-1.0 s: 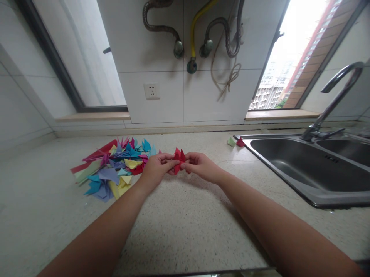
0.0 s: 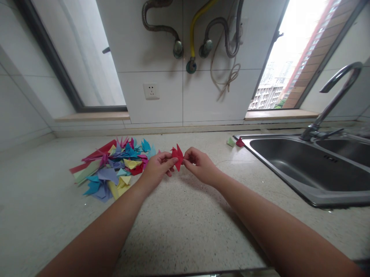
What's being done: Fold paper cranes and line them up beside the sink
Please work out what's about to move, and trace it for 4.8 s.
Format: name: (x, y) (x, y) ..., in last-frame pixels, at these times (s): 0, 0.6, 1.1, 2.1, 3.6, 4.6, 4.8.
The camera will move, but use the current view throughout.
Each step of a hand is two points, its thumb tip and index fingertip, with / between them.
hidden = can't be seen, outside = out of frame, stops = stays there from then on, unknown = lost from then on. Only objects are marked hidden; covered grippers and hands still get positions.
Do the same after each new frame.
red paper crane: (177, 157) (178, 156) (180, 159) (177, 161) (184, 160) (244, 143) (248, 149)
left hand: (179, 159)/(178, 160) (180, 163)/(182, 162) (180, 162)/(181, 167) (174, 166)/(179, 162) (175, 166)/(179, 164) (176, 168)/(178, 167) (175, 169)/(178, 168)
right hand: (183, 161)/(186, 161) (184, 162)/(181, 158) (186, 166)/(187, 166) (184, 166)/(181, 160) (192, 154)/(187, 154) (248, 141)/(248, 142) (251, 147)/(253, 147)

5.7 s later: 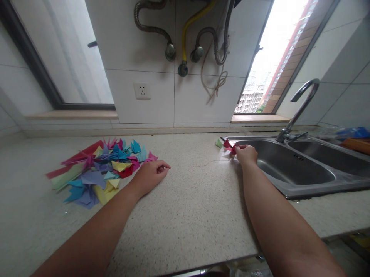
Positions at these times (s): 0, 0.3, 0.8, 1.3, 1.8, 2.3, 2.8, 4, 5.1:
magenta origami piece: hidden hidden hidden (143, 163) (143, 163) hidden hidden (171, 166) (171, 155)
left hand: (168, 170)/(170, 169) (168, 171)/(170, 170) (168, 171)/(171, 170) (168, 171)/(171, 171) (169, 173)/(171, 173) (148, 162)/(151, 155) (144, 160)/(147, 155) (173, 164)/(175, 160) (166, 159)/(166, 150)
right hand: (235, 148)/(238, 148) (236, 149)/(238, 150) (255, 141)/(252, 142) (180, 169)/(184, 172) (178, 175)/(180, 176) (179, 175)/(181, 177) (179, 175)/(180, 177) (176, 164)/(175, 163) (180, 159)/(179, 153)

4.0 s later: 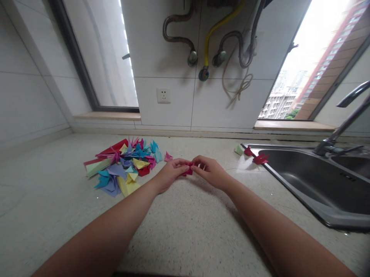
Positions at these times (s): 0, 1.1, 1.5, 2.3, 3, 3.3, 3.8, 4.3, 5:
magenta origami piece: (188, 169) (189, 158) (198, 166) (200, 188) (203, 194) (213, 195) (205, 193) (190, 168) (188, 163)
left hand: (190, 167)/(192, 164) (183, 162)/(184, 153) (188, 165)/(189, 160) (196, 180)/(197, 173) (200, 208)/(211, 189) (203, 207)/(209, 188) (197, 192)/(205, 188) (186, 164)/(184, 166) (181, 159)/(179, 163)
right hand: (193, 168)/(192, 167) (197, 163)/(196, 157) (201, 161)/(196, 158) (194, 166)/(193, 165) (198, 164)/(195, 164) (197, 167)/(194, 167) (199, 160)/(196, 160) (195, 164)/(196, 164) (198, 162)/(198, 163)

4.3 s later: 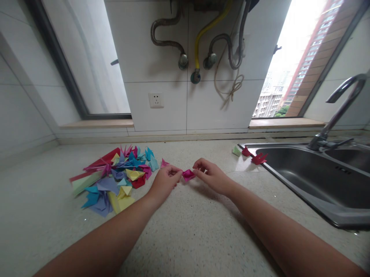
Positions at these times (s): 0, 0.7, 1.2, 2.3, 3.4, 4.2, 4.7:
magenta origami piece: (188, 175) (186, 171) (186, 169) (188, 164) (228, 153) (228, 152) (230, 149)
left hand: (183, 172)/(182, 174) (178, 166)/(176, 171) (177, 165)/(176, 170) (179, 167)/(178, 164) (184, 175)/(184, 174) (184, 176)/(186, 176) (185, 177)/(187, 176)
right hand: (194, 171)/(194, 171) (197, 168)/(196, 169) (197, 166)/(197, 167) (199, 167)/(198, 166) (234, 153)/(235, 154) (231, 151)/(234, 152) (215, 161)/(218, 161)

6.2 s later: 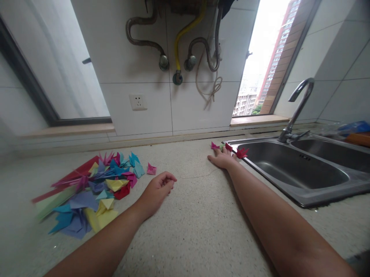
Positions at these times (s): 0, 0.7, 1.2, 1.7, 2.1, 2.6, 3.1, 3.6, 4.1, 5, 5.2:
right hand: (209, 156)/(216, 149) (213, 155)/(220, 149) (213, 154)/(220, 149) (215, 153)/(222, 147) (216, 153)/(225, 151) (216, 152)/(226, 147) (217, 152)/(224, 147) (216, 151)/(224, 145) (216, 149)/(224, 145) (212, 152)/(214, 143) (209, 152)/(209, 144)

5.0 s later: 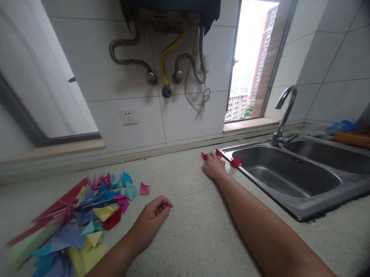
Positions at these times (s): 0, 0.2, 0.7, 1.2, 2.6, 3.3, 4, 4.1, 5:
left hand: (170, 209)/(171, 210) (170, 208)/(171, 209) (170, 208)/(171, 209) (170, 208)/(171, 209) (170, 208)/(171, 209) (170, 208)/(171, 209) (170, 208)/(171, 209) (170, 208)/(171, 209) (169, 219)/(175, 215)
right hand: (205, 164)/(207, 154) (203, 164)/(202, 155) (204, 161)/(206, 155) (207, 163)/(210, 156) (208, 160)/(213, 155) (204, 164)/(206, 160) (202, 163)/(204, 157) (202, 163)/(204, 157) (157, 206)/(160, 204)

